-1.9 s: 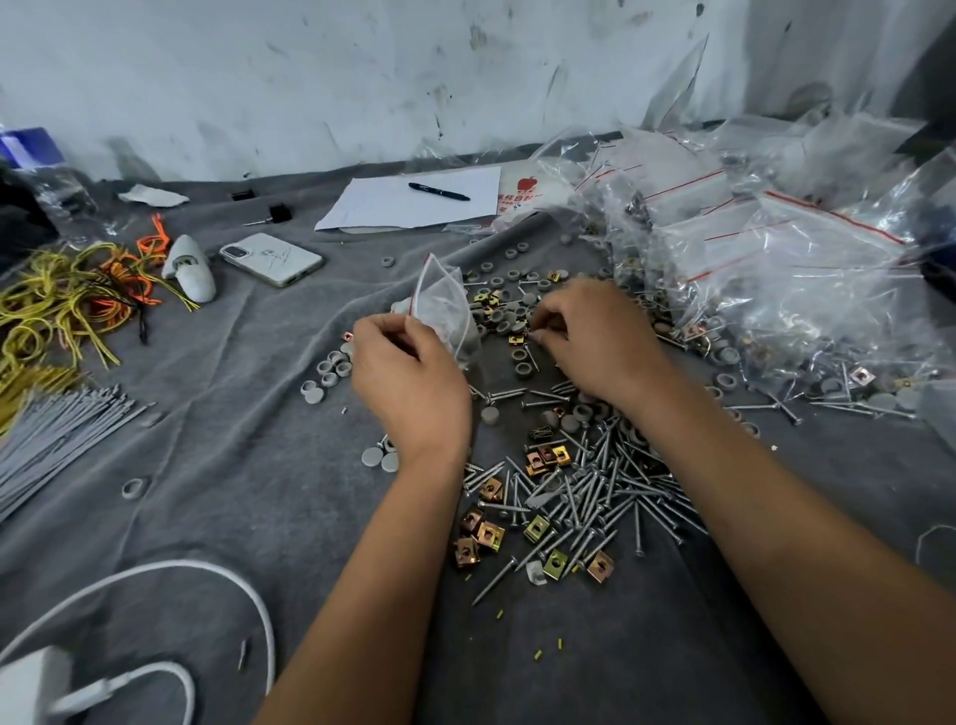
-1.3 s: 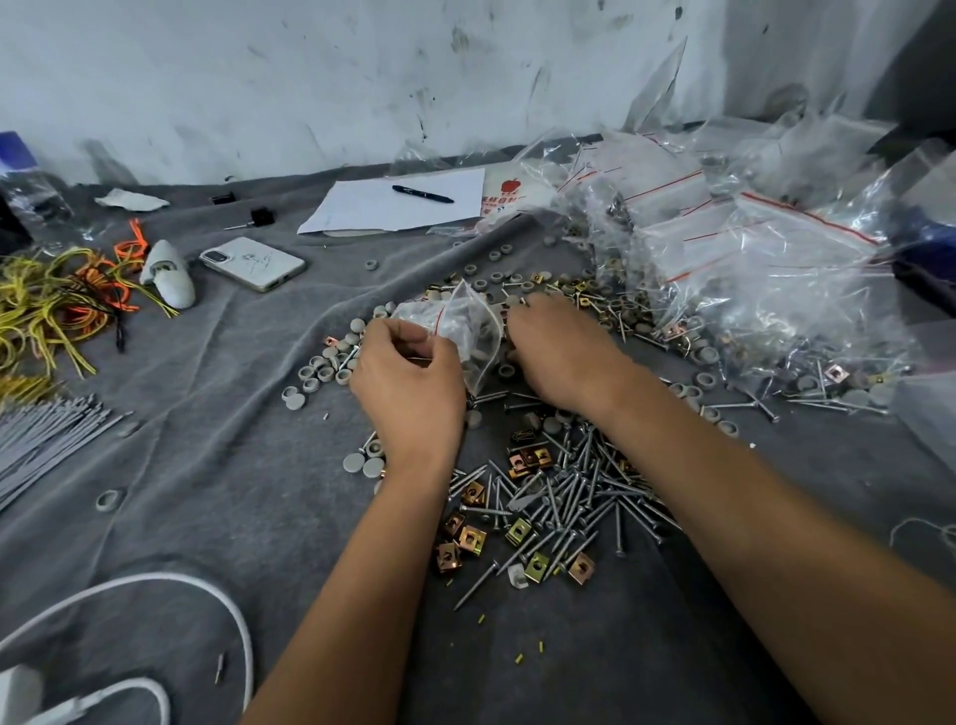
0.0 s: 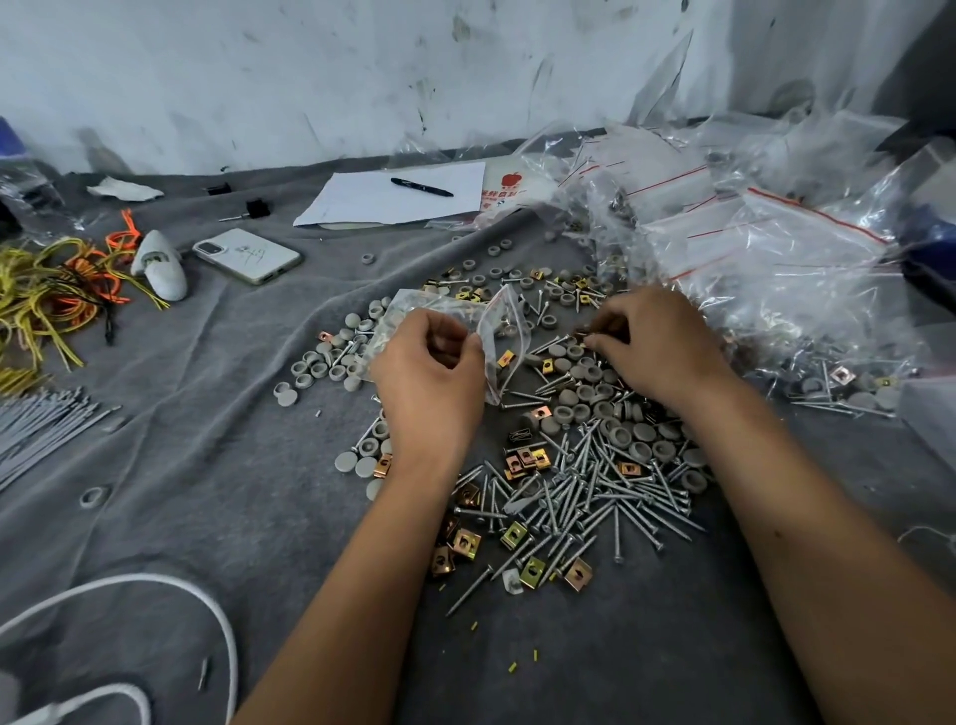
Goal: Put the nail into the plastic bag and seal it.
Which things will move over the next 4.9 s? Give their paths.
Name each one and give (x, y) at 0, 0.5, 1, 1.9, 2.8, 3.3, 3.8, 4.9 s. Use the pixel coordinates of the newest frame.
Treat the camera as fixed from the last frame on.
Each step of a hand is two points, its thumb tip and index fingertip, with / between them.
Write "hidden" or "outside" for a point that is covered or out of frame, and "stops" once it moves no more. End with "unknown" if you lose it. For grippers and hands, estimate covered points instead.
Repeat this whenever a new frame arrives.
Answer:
right hand: (585, 337)/(587, 325) (573, 354)/(571, 344) (533, 347)/(536, 340) (550, 309)/(555, 298) (582, 337)/(569, 326) (574, 344)/(567, 331) (505, 361)/(501, 326) (639, 331)/(631, 327)

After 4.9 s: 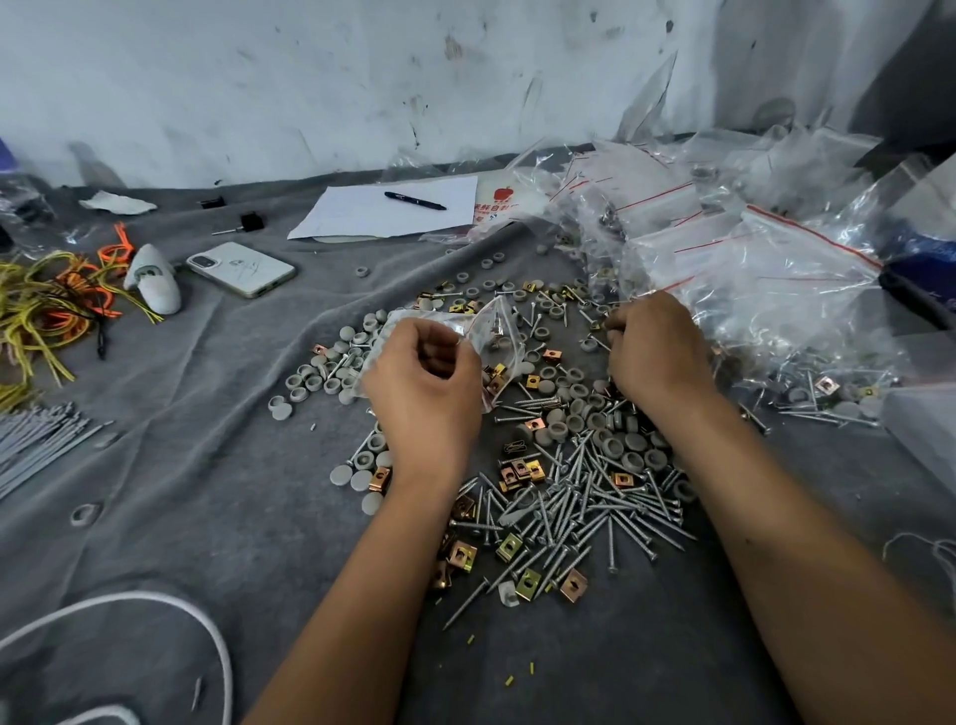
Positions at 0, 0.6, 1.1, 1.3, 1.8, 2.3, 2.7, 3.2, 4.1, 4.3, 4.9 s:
right hand: (630, 342)/(622, 338) (602, 347)/(592, 338) (597, 331)/(594, 310) (515, 350)/(511, 319) (517, 326)/(517, 311) (649, 337)/(646, 320) (589, 351)/(605, 336) (547, 335)/(539, 318) (571, 333)/(599, 346) (581, 316)/(594, 325) (505, 366)/(497, 331)

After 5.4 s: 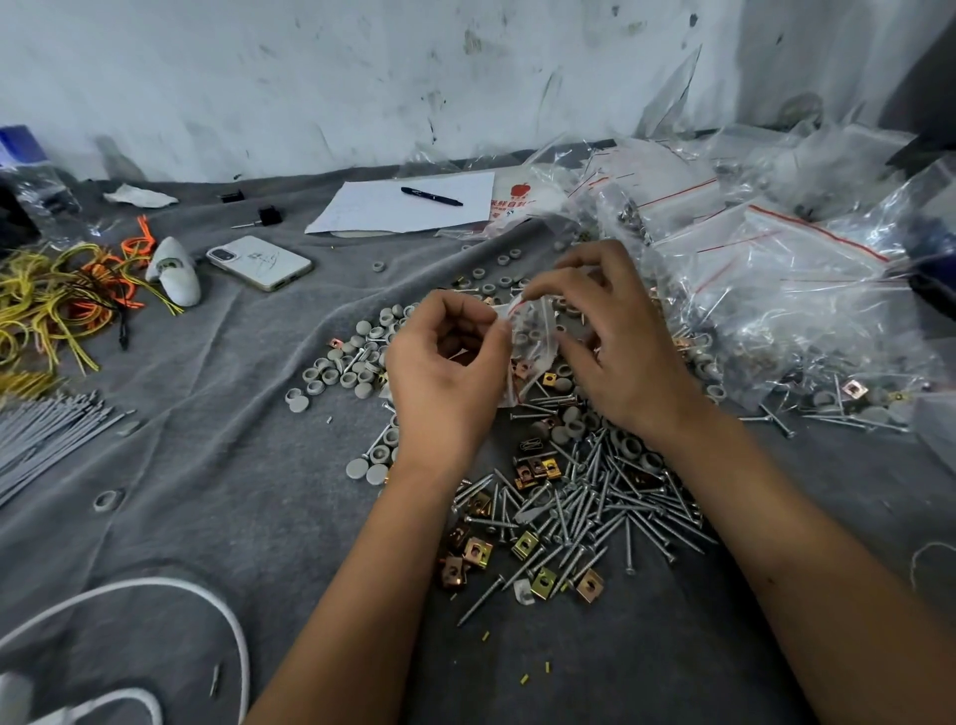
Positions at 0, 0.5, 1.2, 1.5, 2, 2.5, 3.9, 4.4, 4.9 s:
clear zip bag with red strip: (520, 341) (515, 401) (566, 349) (572, 301) (578, 376) (566, 383) (567, 403) (566, 410) (565, 416)
left hand: (500, 325)/(494, 323) (501, 313)/(495, 324) (639, 427)/(563, 296) (546, 343)/(534, 324) (507, 326)/(514, 348) (469, 305)/(507, 334) (532, 349)/(525, 342) (526, 354)/(518, 357) (528, 357)/(525, 362)
right hand: (556, 332)/(531, 290) (551, 317)/(552, 310) (597, 284)/(589, 272) (640, 266)/(617, 229) (609, 277)/(602, 281) (593, 275)/(583, 293) (544, 327)/(541, 329) (540, 335)/(538, 324) (536, 340)/(533, 342)

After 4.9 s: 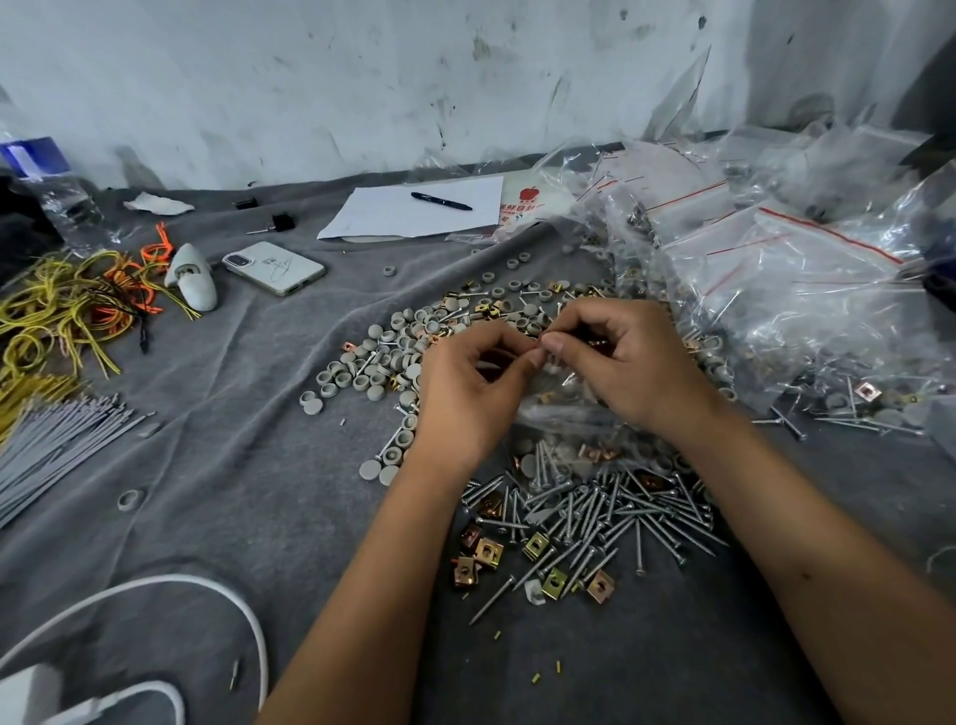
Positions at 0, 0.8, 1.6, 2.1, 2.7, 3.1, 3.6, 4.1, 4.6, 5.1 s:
clear zip bag with red strip: (575, 419) (580, 404) (584, 395) (585, 395) (611, 362) (799, 151) hidden hidden hidden hidden
zip bag filled with hardware: (820, 294) (820, 294) (820, 294) (820, 294) (820, 294) (842, 299) (786, 289) (751, 235) (756, 158) (786, 271)
left hand: (538, 360)/(535, 365) (516, 352)/(516, 358) (491, 336)/(503, 342) (529, 338)/(529, 339) (571, 332)/(584, 353) (771, 200)/(784, 211) (740, 312)/(689, 285) (745, 271)/(724, 291) (737, 182)/(734, 212) (951, 286)/(910, 242)
right hand: (545, 344)/(543, 345) (585, 303)/(582, 307) (614, 285)/(608, 299) (574, 312)/(572, 304) (691, 253)/(641, 293) outside (873, 321)/(913, 300) outside (775, 320)/(764, 288) (944, 368)/outside

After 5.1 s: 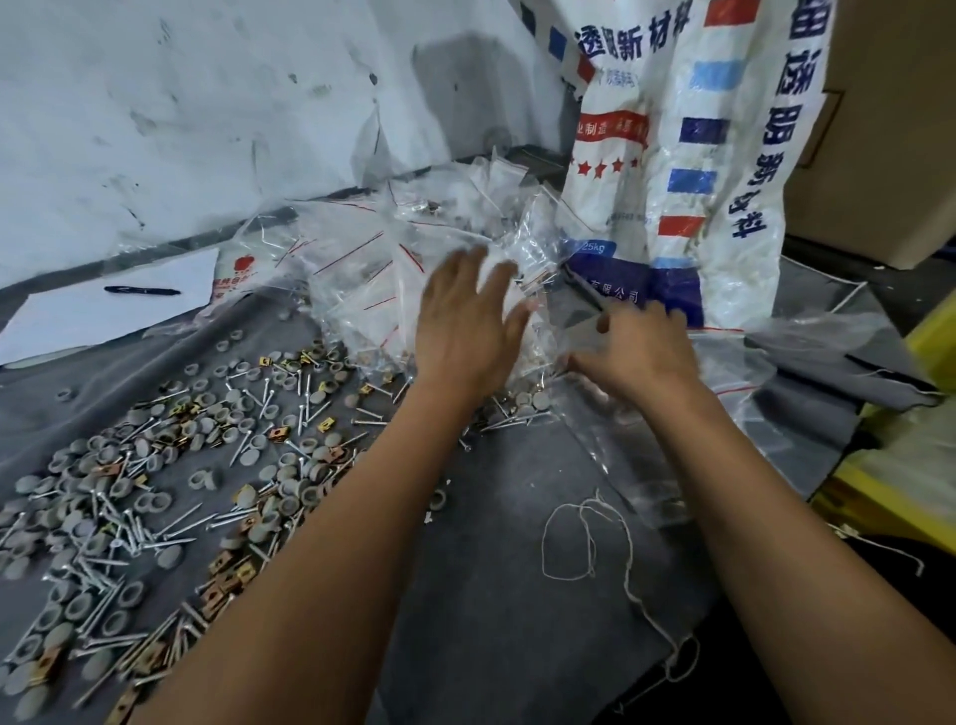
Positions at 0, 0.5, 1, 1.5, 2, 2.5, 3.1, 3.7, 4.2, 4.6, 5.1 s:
clear zip bag with red strip: (702, 392) (629, 306) (251, 386) outside outside (5, 513) outside (12, 484) outside outside (34, 516)
steel nail: hidden hidden hidden hidden hidden hidden hidden hidden (90, 652) (123, 588) (131, 515)
left hand: (528, 296)/(504, 264) (551, 288)/(533, 270) (196, 361)/(185, 372) outside (90, 475)/(109, 494) (140, 505)/(168, 477) (108, 480)/(85, 502) (63, 478)/(55, 490) outside outside (119, 499)/(124, 506)
right hand: (561, 351)/(605, 333) (628, 272)/(618, 291) (386, 282)/(320, 347) (110, 467)/(164, 487) (124, 489)/(159, 494) (156, 456)/(166, 461) (172, 441)/(177, 441) (170, 450)/(189, 430) (89, 677)/(108, 633) (142, 585)/(144, 579) (155, 504)/(135, 501)

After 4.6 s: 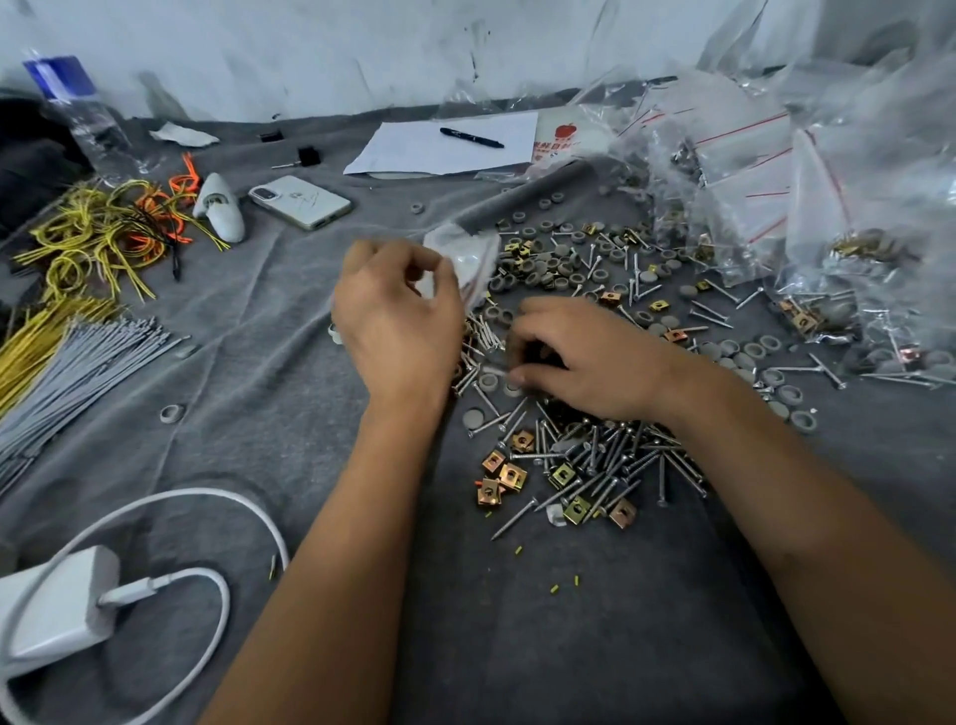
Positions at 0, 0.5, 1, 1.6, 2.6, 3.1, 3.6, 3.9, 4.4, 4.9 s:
clear zip bag with red strip: (463, 262) (488, 277) (485, 280) (477, 277) (500, 260) (479, 268) (470, 263) (485, 256) (489, 265) (465, 264)
steel nail: (494, 371) (518, 313) (511, 317) hidden hidden hidden hidden hidden hidden hidden
left hand: (439, 263)/(435, 269) (496, 299)/(502, 305) (483, 285)/(492, 292) (458, 274)/(469, 278) (488, 262)/(490, 273) (448, 275)/(459, 283) (438, 261)/(444, 264) (481, 271)/(486, 272) (485, 273)/(493, 278) (432, 255)/(439, 259)
right hand: (505, 375)/(514, 370) (537, 312)/(527, 302) (531, 298)/(540, 286) (502, 431)/(512, 425) (516, 319)/(531, 290) (485, 388)/(509, 371) (497, 358)/(507, 356) (539, 291)/(532, 281) (528, 304)/(524, 285) (491, 405)/(499, 395)

